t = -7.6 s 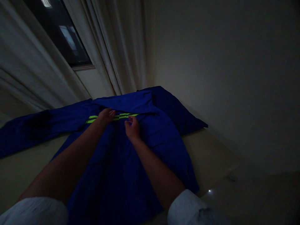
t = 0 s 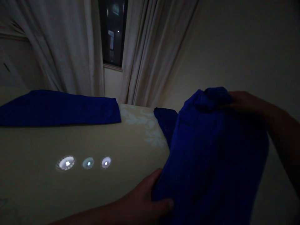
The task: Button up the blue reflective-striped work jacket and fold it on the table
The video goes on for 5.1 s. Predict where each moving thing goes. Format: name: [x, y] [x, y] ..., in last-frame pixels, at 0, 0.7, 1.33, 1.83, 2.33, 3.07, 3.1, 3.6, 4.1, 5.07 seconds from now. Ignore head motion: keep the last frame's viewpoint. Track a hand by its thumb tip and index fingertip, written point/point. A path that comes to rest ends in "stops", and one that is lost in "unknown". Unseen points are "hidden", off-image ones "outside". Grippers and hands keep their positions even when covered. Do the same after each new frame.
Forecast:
blue reflective-striped work jacket: [213, 162] [180, 143] [191, 147] stops
blue reflective-striped work jacket: [61, 109] [58, 110] [117, 143] [129, 122] [124, 166] [123, 157] [122, 157] [127, 157] [134, 155] [124, 152]
left hand: [174, 201]/[175, 173] [112, 122]/[111, 119] [95, 122]/[83, 117] [99, 105]/[98, 106] [97, 125]/[93, 129] [119, 139]/[119, 130] [119, 139]/[119, 130] [118, 138]/[119, 130] [127, 129]/[130, 127] unknown
right hand: [214, 105]/[214, 102] [166, 122]/[169, 117] [150, 132]/[152, 128] unknown

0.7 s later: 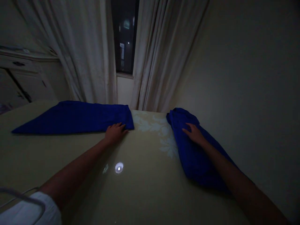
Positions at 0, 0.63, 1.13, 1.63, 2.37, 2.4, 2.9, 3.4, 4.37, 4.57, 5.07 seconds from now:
blue reflective-striped work jacket: [202, 153] [219, 161] stops
blue reflective-striped work jacket: [80, 119] [132, 151] [143, 129] [140, 178] [137, 166] [137, 166] [141, 167] [149, 164] [138, 159] [144, 157] [150, 157]
left hand: [126, 129]/[125, 125] [110, 129]/[100, 124] [114, 113]/[113, 113] [113, 133]/[109, 137] [133, 146]/[133, 136] [133, 146]/[133, 136] [133, 146]/[133, 136] [141, 136]/[143, 134] unknown
right hand: [182, 128]/[184, 123] [165, 140]/[166, 135] unknown

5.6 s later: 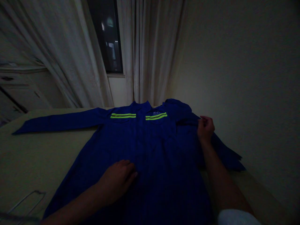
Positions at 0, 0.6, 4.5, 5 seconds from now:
left hand: [134, 173]/[134, 175] outside [127, 111]/[125, 107] unknown
right hand: [200, 119]/[201, 117] [151, 181]/[150, 179] [132, 167]/[131, 150] [132, 168]/[131, 151]

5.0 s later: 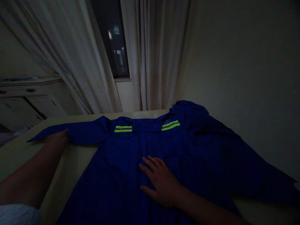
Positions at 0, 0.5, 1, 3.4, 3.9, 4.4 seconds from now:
blue reflective-striped work jacket: [143, 166] [145, 167] [142, 171] [150, 176] [144, 174] [147, 171]
right hand: [141, 190]/[139, 166] [141, 191]/[140, 166] [141, 185]/[141, 162] [226, 119]/[233, 111] [143, 151]/[140, 138] [172, 125]/[177, 124]

